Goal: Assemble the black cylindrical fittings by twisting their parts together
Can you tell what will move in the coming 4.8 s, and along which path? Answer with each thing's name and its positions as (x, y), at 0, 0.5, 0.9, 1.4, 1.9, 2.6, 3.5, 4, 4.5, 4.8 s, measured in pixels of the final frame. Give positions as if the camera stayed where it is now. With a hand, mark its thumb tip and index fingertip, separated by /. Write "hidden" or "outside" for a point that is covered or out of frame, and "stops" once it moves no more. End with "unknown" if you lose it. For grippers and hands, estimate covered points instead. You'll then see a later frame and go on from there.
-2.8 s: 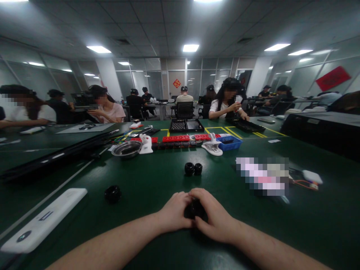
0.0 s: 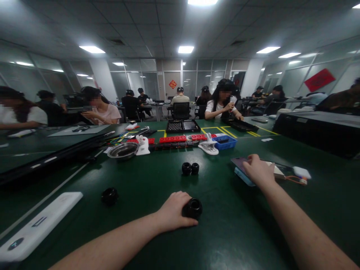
right hand: (246, 162)/(248, 160) (195, 207)/(191, 193) (194, 218)/(190, 195) (194, 215)/(191, 191) (196, 216)/(188, 196) (199, 217)/(188, 193) (200, 216)/(187, 200) (198, 214)/(189, 198) (199, 215)/(187, 199) (194, 210)/(191, 194)

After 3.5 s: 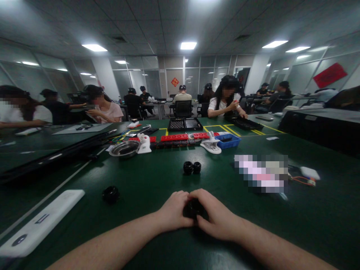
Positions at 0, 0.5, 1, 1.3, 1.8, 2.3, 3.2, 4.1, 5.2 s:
right hand: (201, 218)/(188, 201) (199, 215)/(189, 199) (200, 217)/(188, 200) (195, 211)/(192, 194) (197, 214)/(189, 198) (199, 214)/(189, 195) (201, 216)/(188, 198) (198, 213)/(191, 198) (201, 215)/(189, 198)

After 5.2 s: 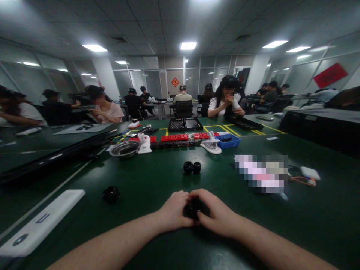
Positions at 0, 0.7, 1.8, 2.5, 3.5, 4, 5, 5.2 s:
right hand: (202, 215)/(189, 198) (201, 215)/(189, 197) (197, 211)/(191, 195) (202, 214)/(189, 194) (202, 213)/(190, 195) (201, 215)/(190, 194) (197, 214)/(191, 190) (197, 217)/(191, 194)

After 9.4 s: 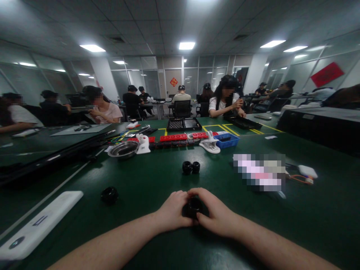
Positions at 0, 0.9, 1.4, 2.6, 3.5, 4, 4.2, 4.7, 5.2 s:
black cylindrical fitting body: (191, 208) (190, 208) (190, 208) (190, 209) (165, 197) (161, 195) (156, 194) (139, 197) (132, 200)
black fitting cap nut: (196, 205) (196, 205) (196, 205) (198, 203) (206, 193) (204, 197) (204, 197) (205, 199) (198, 221)
left hand: (196, 223)/(197, 201) (196, 223)/(193, 206) (197, 224)/(193, 207) (195, 222)/(195, 202) (166, 205)/(166, 191) (165, 205)/(170, 180) (159, 199)/(164, 189) (142, 203)/(150, 192) (195, 234)/(203, 212)
right hand: (201, 215)/(189, 195) (195, 214)/(191, 190) (194, 214)/(191, 191) (198, 213)/(189, 192) (201, 192)/(198, 190) (198, 198)/(196, 193) (199, 198)/(196, 193) (199, 200)/(196, 191) (200, 235)/(187, 211)

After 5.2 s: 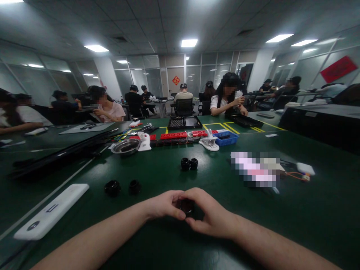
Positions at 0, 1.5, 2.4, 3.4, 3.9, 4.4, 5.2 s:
black fitting cap nut: (186, 206) (130, 182) (127, 184) stops
black cylindrical fitting: (185, 164) (185, 164) (185, 164) (189, 200) (188, 198) stops
left hand: (185, 219)/(196, 202) (133, 188)/(132, 180) (190, 169)/(182, 161) (193, 216)/(192, 195) (191, 214)/(191, 197) (191, 213)/(190, 193) (190, 210)/(191, 192)
right hand: (191, 221)/(179, 199) (190, 202)/(184, 195) (194, 195)/(189, 191) (195, 205)/(184, 185) (190, 206)/(184, 182) (193, 203)/(185, 181) (190, 203)/(186, 187)

